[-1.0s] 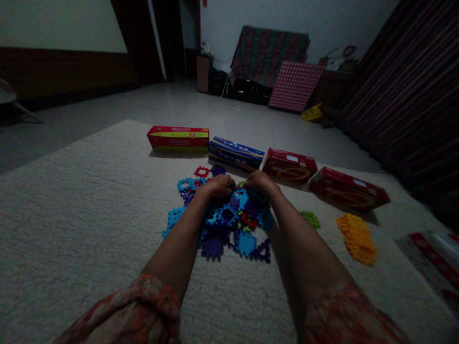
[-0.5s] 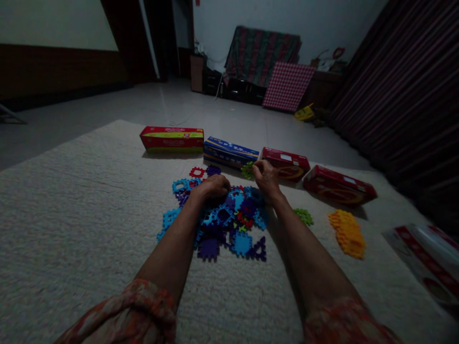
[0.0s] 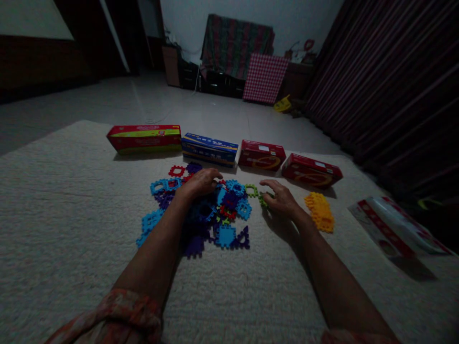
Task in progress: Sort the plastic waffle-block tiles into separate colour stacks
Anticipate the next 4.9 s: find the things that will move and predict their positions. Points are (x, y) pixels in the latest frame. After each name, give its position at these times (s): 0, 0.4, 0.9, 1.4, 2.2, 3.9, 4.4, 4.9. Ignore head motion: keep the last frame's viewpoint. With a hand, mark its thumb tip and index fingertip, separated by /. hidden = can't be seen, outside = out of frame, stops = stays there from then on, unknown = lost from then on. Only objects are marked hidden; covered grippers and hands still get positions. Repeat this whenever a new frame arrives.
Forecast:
light blue solid square tile: (226, 236) (226, 236) (226, 236) (226, 236) (226, 236) (247, 215) (247, 216) (246, 218)
left hand: (214, 183)/(223, 180) (231, 195)/(238, 195) (226, 200)/(231, 187) (214, 192)/(221, 182) (213, 191)/(219, 180) (215, 193)/(218, 188) unknown
right hand: (265, 195)/(258, 185) (256, 199)/(252, 199) (251, 206)/(247, 202) (233, 207)/(232, 206) (223, 215)/(222, 210) (258, 222)/(255, 226) (226, 204)/(222, 205) (215, 203)/(216, 207)

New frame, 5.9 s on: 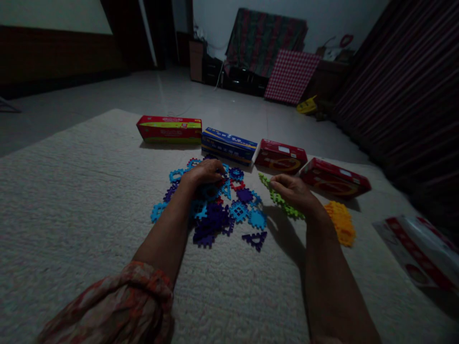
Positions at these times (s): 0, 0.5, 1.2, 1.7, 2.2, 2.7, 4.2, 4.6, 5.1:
green waffle tile: (265, 182) (281, 199) hidden hidden hidden hidden hidden hidden hidden
left hand: (218, 177)/(224, 176) (216, 184)/(218, 178) (201, 178)/(210, 173) (210, 184)/(213, 177) (198, 186)/(209, 177) (192, 180)/(199, 177) (205, 184)/(205, 182) stops
right hand: (270, 183)/(269, 188) (287, 195)/(283, 192) (228, 195)/(220, 191) (221, 195)/(214, 190) (226, 194)/(220, 189) (230, 194)/(224, 188) (222, 187)/(220, 187) (224, 187)/(220, 190) (231, 182)/(224, 180)

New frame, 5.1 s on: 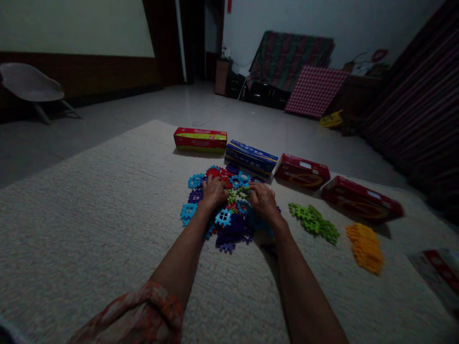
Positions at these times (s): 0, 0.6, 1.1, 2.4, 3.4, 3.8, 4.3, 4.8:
green waffle tile: hidden hidden hidden (221, 190) (221, 190) (220, 188) (223, 182) (231, 167)
left hand: (225, 191)/(226, 191) (227, 192)/(227, 194) (237, 186)/(239, 185) (216, 180)/(220, 179) (213, 188)/(219, 187) (209, 186)/(215, 184) (209, 183)/(213, 179) unknown
right hand: (252, 192)/(245, 190) (257, 192)/(250, 188) (253, 189)/(248, 186) (322, 214)/(319, 206) (227, 192)/(223, 188) (225, 196)/(220, 191) (223, 190)/(221, 184) (231, 177)/(230, 171)

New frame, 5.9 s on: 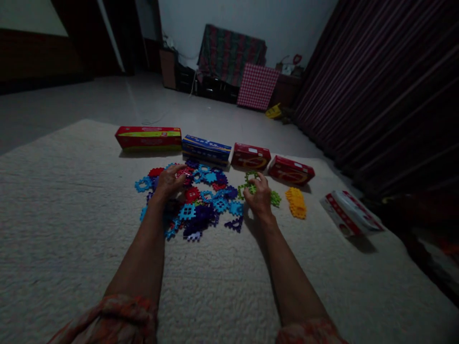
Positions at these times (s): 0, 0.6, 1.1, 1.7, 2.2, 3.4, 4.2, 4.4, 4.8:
small green waffle tile: hidden (197, 202) (197, 202) (197, 200) (204, 195) (267, 198) hidden hidden hidden
left hand: (184, 175)/(188, 167) (188, 188)/(194, 187) (186, 192)/(192, 191) (185, 188)/(190, 189) (191, 192)/(195, 192) (207, 194)/(213, 191) (197, 192)/(205, 187) (181, 190)/(191, 185) (172, 196)/(181, 191)
right hand: (247, 187)/(246, 181) (260, 192)/(258, 184) (201, 198)/(199, 197) (200, 200)/(200, 204) (205, 189)/(206, 191) (265, 197)/(262, 193) (222, 213)/(218, 207) (216, 219)/(215, 210) (202, 224)/(203, 210)

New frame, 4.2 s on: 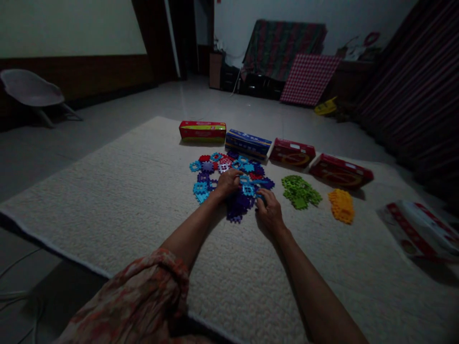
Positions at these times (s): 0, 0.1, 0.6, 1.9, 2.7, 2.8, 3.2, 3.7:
heap of green waffle tiles: (301, 192) (301, 192) (301, 192) (301, 192) (299, 191) (298, 192) (298, 195) (294, 198)
left hand: (237, 178)/(244, 175) (224, 175)/(232, 172) (216, 179)/(224, 176) (243, 196)/(247, 189) (286, 179)/(291, 174) (288, 177)/(292, 173) (292, 180)/(295, 175) (291, 180)/(295, 179)
right hand: (258, 199)/(254, 194) (252, 203)/(252, 196) (239, 205)/(241, 195) (261, 180)/(257, 175) (308, 186)/(305, 181) (307, 184)/(306, 180) (302, 184)/(301, 181) (299, 187)/(297, 185)

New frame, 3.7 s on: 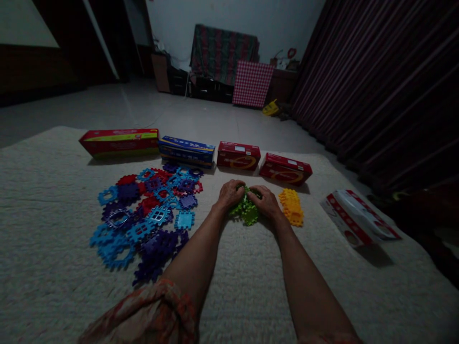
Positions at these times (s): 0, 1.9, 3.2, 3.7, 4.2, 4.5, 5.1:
heap of green waffle tiles: (245, 208) (242, 224) stops
left hand: (240, 187)/(245, 184) (243, 187)/(244, 189) (242, 192)/(245, 192) (241, 190)/(245, 190) (234, 183)/(238, 178) stops

